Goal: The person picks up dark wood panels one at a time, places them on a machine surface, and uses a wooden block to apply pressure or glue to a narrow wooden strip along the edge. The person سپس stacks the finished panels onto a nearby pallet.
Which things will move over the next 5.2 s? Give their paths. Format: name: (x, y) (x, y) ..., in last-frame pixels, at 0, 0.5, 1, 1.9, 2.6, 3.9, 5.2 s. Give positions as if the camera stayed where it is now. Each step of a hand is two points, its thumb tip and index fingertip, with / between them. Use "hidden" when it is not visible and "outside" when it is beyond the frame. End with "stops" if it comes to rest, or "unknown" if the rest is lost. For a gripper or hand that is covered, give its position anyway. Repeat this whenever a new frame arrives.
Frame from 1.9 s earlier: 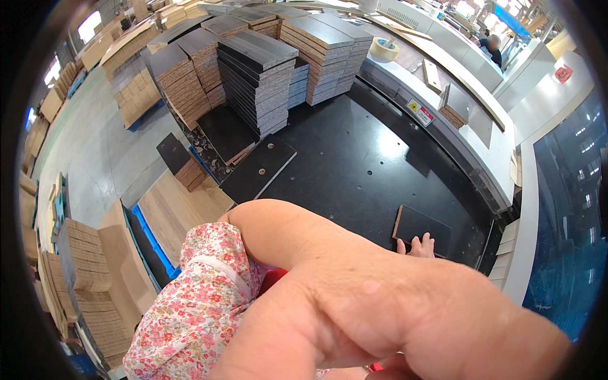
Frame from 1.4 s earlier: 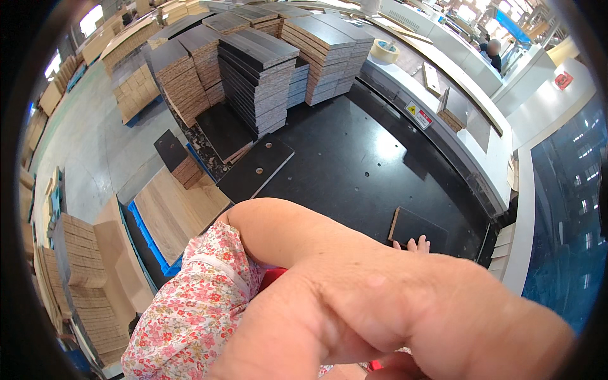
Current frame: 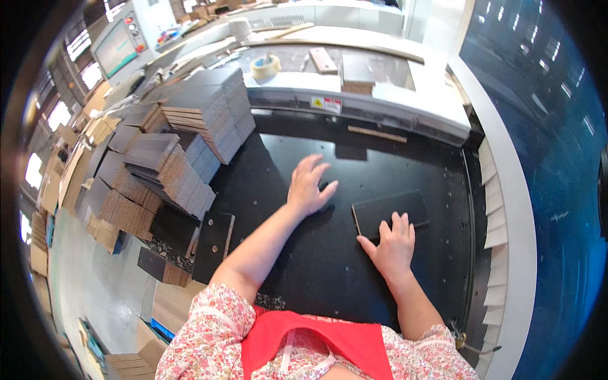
dark wood panel: (389, 214) (400, 202) (410, 203) (409, 203) (428, 165) (456, 143) (452, 148)
dark wood panel with two holes: (377, 128) (381, 129) (338, 155) (282, 186) (286, 182) (291, 179) (338, 196)
left hand: (334, 184)/(328, 166) (364, 153)/(355, 127) (325, 189)/(323, 169) (286, 222)/(268, 196) (285, 221)/(266, 199) (285, 225)/(267, 201) (322, 230)/(306, 196)
right hand: (362, 238)/(384, 223) (365, 239)/(388, 225) (372, 228)/(396, 217) (386, 224)/(400, 211) (411, 179)/(422, 176) (435, 148)/(448, 159) (334, 209)/(330, 199)

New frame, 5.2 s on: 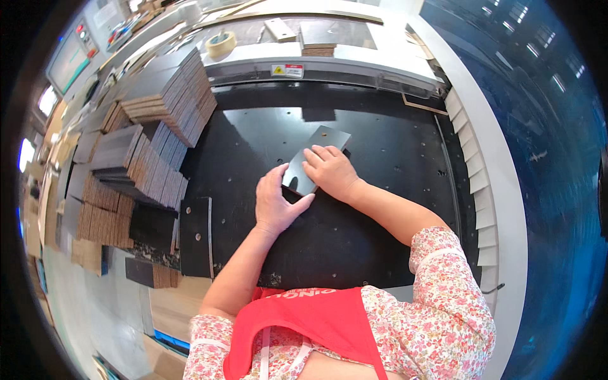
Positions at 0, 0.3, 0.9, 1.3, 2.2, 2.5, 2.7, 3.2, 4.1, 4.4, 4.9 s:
dark wood panel with two holes: (315, 159) (397, 125) (446, 111) (441, 109) (412, 109) (389, 133) (389, 139) (417, 141) (433, 137) (436, 123) (442, 118)
left hand: (303, 197)/(282, 164) (314, 194)/(296, 162) (312, 192)/(305, 174) (310, 192)/(305, 179) (308, 191)/(305, 181) stops
right hand: (311, 174)/(306, 165) (407, 126)/(407, 125) (444, 107)/(450, 105) (439, 107)/(445, 106) (418, 124)/(422, 115) (403, 148)/(399, 131) (404, 155)/(398, 131) (412, 156)/(424, 123) (435, 128)/(441, 119) (437, 119)/(448, 107) (441, 123)/(446, 120)

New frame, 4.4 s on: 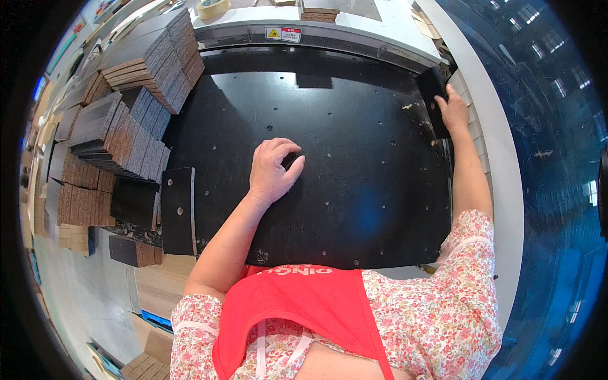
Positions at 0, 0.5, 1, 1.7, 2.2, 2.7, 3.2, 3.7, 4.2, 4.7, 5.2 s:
dark wood panel with two holes: (434, 100) (441, 96) (414, 90) (434, 126) (435, 132) (303, 186) (181, 210) (186, 203) (184, 209) (186, 209) (202, 229)
dark wood panel with two holes: (179, 211) (179, 211) (179, 211) (179, 211) (179, 211) (179, 211) (184, 208) (190, 206) (186, 212) (188, 212) (203, 232)
left hand: (299, 159)/(296, 152) (295, 160)/(291, 153) (298, 157)/(292, 148) (301, 177)/(297, 169) (303, 179)/(301, 170) (300, 204)/(291, 191) (179, 241)/(165, 239) (208, 245)/(161, 238) (206, 249)/(159, 244) (204, 252)/(160, 241) (176, 258)/(180, 252)
right hand: (436, 96)/(449, 85) (440, 100)/(445, 98) (420, 96)/(429, 80) (417, 119)/(417, 119) (425, 125)/(424, 123) (325, 179)/(308, 165) (246, 187)/(232, 176) (213, 171)/(201, 150) (211, 178)/(201, 159) (215, 174)/(209, 161) (225, 185)/(218, 180)

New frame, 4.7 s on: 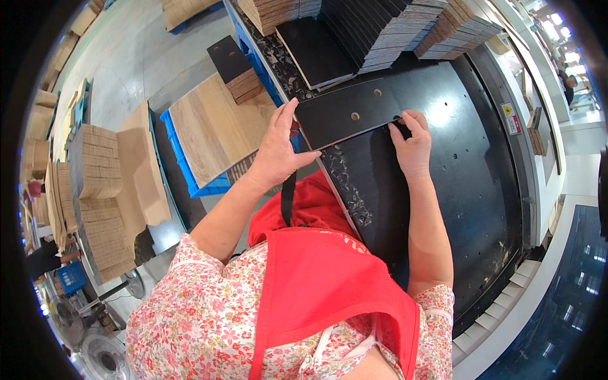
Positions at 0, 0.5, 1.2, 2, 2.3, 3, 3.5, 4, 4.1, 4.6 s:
dark wood panel with two holes: (346, 112) (338, 140) (244, 107) (225, 57) (226, 57) (227, 56) (226, 57) (226, 56) (226, 56) (224, 49)
dark wood panel with two holes: (348, 117) (340, 145) (257, 114) hidden hidden hidden hidden hidden hidden hidden
left hand: (313, 154)/(294, 99) (288, 126)/(289, 125) (213, 126)/(226, 124) (220, 63)/(219, 73) (221, 63)/(219, 73) (220, 63)/(219, 72) (220, 64)/(218, 73) (221, 66)/(219, 72) (221, 63)/(214, 71) (250, 51)/(205, 53)
right hand: (391, 125)/(400, 114) (392, 142)/(395, 133) (396, 145)/(397, 139) stops

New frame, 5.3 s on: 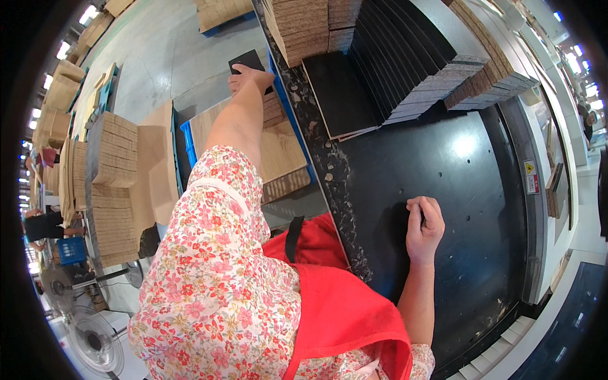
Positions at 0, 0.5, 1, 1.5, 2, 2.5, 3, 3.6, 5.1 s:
plain dark wood panel: (340, 94) (340, 94) (344, 88) (346, 124) (439, 233) (472, 271) (500, 325) (506, 283) (478, 337)
left hand: (271, 77)/(231, 68) (271, 67)/(236, 53) (336, 102)/(305, 81) (311, 137)/(320, 128) (419, 236)/(425, 225) (418, 284)/(428, 278) (395, 261)/(406, 257) (394, 259)/(403, 257) (386, 247)/(395, 248)
right hand: (415, 204)/(415, 200) (414, 201)/(414, 200) (415, 198)/(415, 198) (417, 199)/(416, 197) (406, 269)/(428, 253) (458, 289)/(460, 285) (490, 328)/(491, 328) (498, 295)/(497, 295) (470, 345)/(467, 345)

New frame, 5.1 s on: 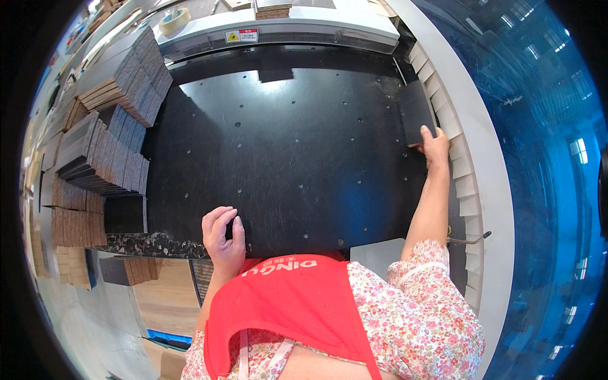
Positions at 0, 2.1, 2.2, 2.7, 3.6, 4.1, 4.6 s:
dark wood panel: hidden hidden (364, 51) (364, 51) (268, 62) (236, 70) (235, 71)
plain dark wood panel: (417, 113) (276, 154) (276, 159) (299, 143) (329, 122) (326, 121) (330, 98)
left hand: (235, 220)/(234, 212) (242, 218)/(240, 212) (242, 218)/(240, 211) (239, 125)/(236, 113) (250, 104)/(246, 88) (230, 118)/(227, 105) (230, 118)/(224, 103)
right hand: (422, 125)/(423, 127) (310, 170)/(309, 162) (307, 176)/(303, 170) (320, 159)/(318, 156) (336, 147)/(337, 136) (333, 140)/(335, 136) (336, 122)/(339, 122)

